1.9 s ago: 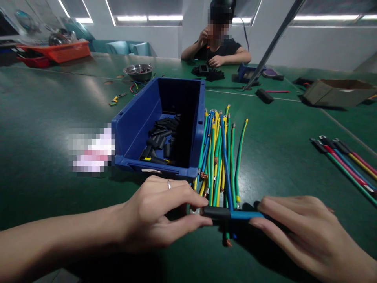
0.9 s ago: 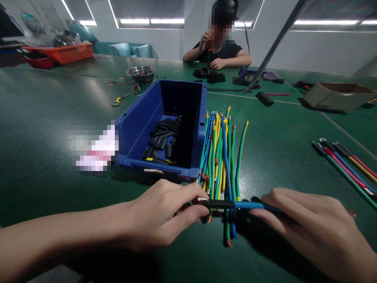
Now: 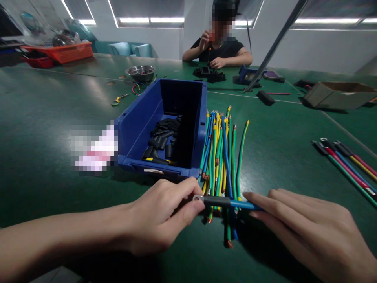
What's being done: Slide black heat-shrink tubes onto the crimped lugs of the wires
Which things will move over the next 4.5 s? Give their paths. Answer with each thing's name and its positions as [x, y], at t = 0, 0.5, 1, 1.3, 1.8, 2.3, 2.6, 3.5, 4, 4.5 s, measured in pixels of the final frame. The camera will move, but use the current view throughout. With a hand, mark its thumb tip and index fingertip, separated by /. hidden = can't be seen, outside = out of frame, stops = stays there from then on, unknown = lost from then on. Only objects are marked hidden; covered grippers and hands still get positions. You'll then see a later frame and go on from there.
thick blue wire with lug: [259, 208] [245, 216] [314, 163] [295, 172] [289, 170] [283, 182] [281, 188] [272, 194] [276, 183] [280, 182]
black heat-shrink tube: [216, 201] [214, 208] [295, 123] [273, 119] [268, 130] [262, 139] [260, 143] [252, 146] [256, 146] [261, 146]
left hand: [201, 204]/[194, 215] [197, 207]/[192, 221] [206, 216]/[206, 218] [202, 226]/[220, 218] [199, 222]/[219, 221] [198, 220]/[218, 224] stops
right hand: [261, 214]/[252, 204] [254, 222]/[243, 217] [303, 176]/[290, 173] [285, 161]/[279, 147] [280, 167]/[281, 153] unknown

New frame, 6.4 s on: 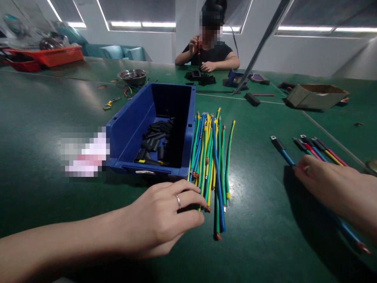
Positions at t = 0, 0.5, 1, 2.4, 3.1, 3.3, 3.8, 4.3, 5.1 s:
thick blue wire with lug: [297, 169] [307, 171] [323, 174] stops
black heat-shrink tube: [279, 145] [285, 145] [295, 144] stops
left hand: [184, 220]/[203, 223] [181, 219]/[203, 223] [182, 222]/[205, 226] [201, 224]/[213, 212] [202, 223]/[211, 214] [202, 222]/[211, 216] [201, 222]/[209, 217] [207, 238]/[214, 218] [207, 231]/[213, 215]

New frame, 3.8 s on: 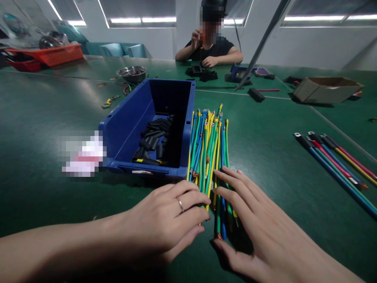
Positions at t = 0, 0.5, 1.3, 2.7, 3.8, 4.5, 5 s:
yellow-green wire with ring lug: hidden hidden hidden [259, 173] [267, 182] [257, 184] [250, 185]
left hand: [200, 225]/[209, 219] [206, 242]/[214, 220] [207, 234]/[213, 217] [207, 235]/[213, 221] [205, 237]/[211, 222] [202, 238]/[210, 222] [198, 229]/[207, 200]
right hand: [219, 237]/[214, 193] [219, 235]/[214, 198] [224, 229]/[212, 181] [261, 170]/[251, 155] [267, 173]/[254, 161] unknown

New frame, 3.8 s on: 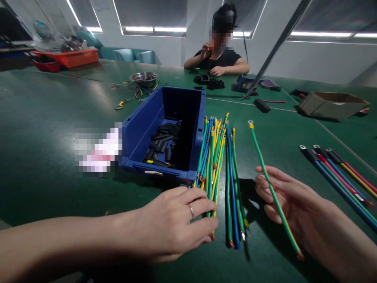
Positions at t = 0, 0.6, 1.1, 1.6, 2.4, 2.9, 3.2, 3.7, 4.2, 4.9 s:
yellow-green wire with ring lug: [272, 191] [263, 192] [256, 193] [246, 209] [261, 202] [246, 210] [243, 213] [244, 218] [243, 220] [240, 223]
left hand: [212, 239]/[217, 225] [209, 239]/[216, 225] [209, 228]/[216, 203] [193, 193]/[195, 207] [199, 197]/[198, 204] [200, 202]/[194, 216] [198, 198]/[193, 214] [204, 213]/[203, 227] [203, 223]/[201, 227] [198, 227]/[198, 227]

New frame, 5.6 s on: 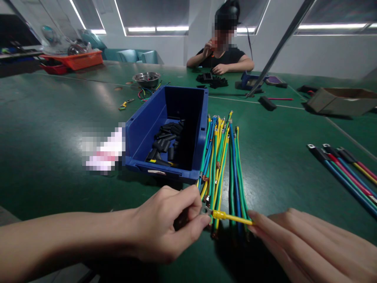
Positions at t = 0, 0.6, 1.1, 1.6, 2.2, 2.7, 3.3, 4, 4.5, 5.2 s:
yellow-green wire with ring lug: [252, 223] [249, 233] [255, 212] [251, 201] [250, 203] [254, 200] [251, 204] [249, 204] stops
blue plastic bin: [167, 134] [167, 134] [167, 134] [166, 134] [171, 112] [165, 131] [164, 133] [164, 133] [161, 135] [162, 137]
small yellow-sleeved lug: [153, 161] [153, 161] [153, 161] hidden hidden hidden hidden hidden hidden [166, 155]
left hand: [203, 222]/[191, 223] [203, 232]/[190, 247] [189, 206]/[189, 216] [193, 188]/[181, 176] [183, 186]/[185, 192] [188, 187]/[179, 183] [182, 185]/[169, 173] [174, 158]/[168, 167] [171, 167]/[166, 175] [169, 159]/[172, 162]

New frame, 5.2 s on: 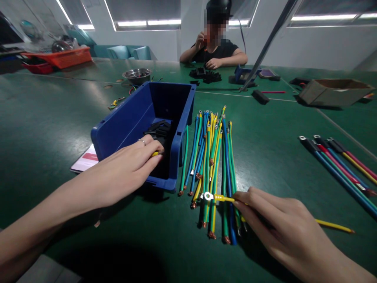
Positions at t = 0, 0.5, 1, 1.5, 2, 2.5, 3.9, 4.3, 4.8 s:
yellow-green wire with ring lug: [239, 201] [242, 200] [248, 201] [252, 197] [246, 207] [242, 214] [240, 219] [244, 212] [242, 217]
black heat-shrink tube: hidden hidden hidden [203, 219] [192, 198] hidden [210, 214] [216, 205] [217, 212]
small yellow-sleeved lug: [156, 154] [170, 156] hidden hidden hidden hidden hidden hidden hidden
left hand: [157, 158]/[162, 161] [175, 156]/[192, 142] [231, 81]/[205, 85] [213, 230]/[212, 218] [204, 210]/[198, 192] unknown
right hand: [240, 209]/[236, 211] [246, 209]/[239, 207] [248, 209]/[245, 212] [246, 202]/[241, 199] [251, 211]/[240, 203] [251, 219]/[239, 212] [257, 231]/[238, 217] [260, 219]/[245, 209] [257, 222]/[240, 214]

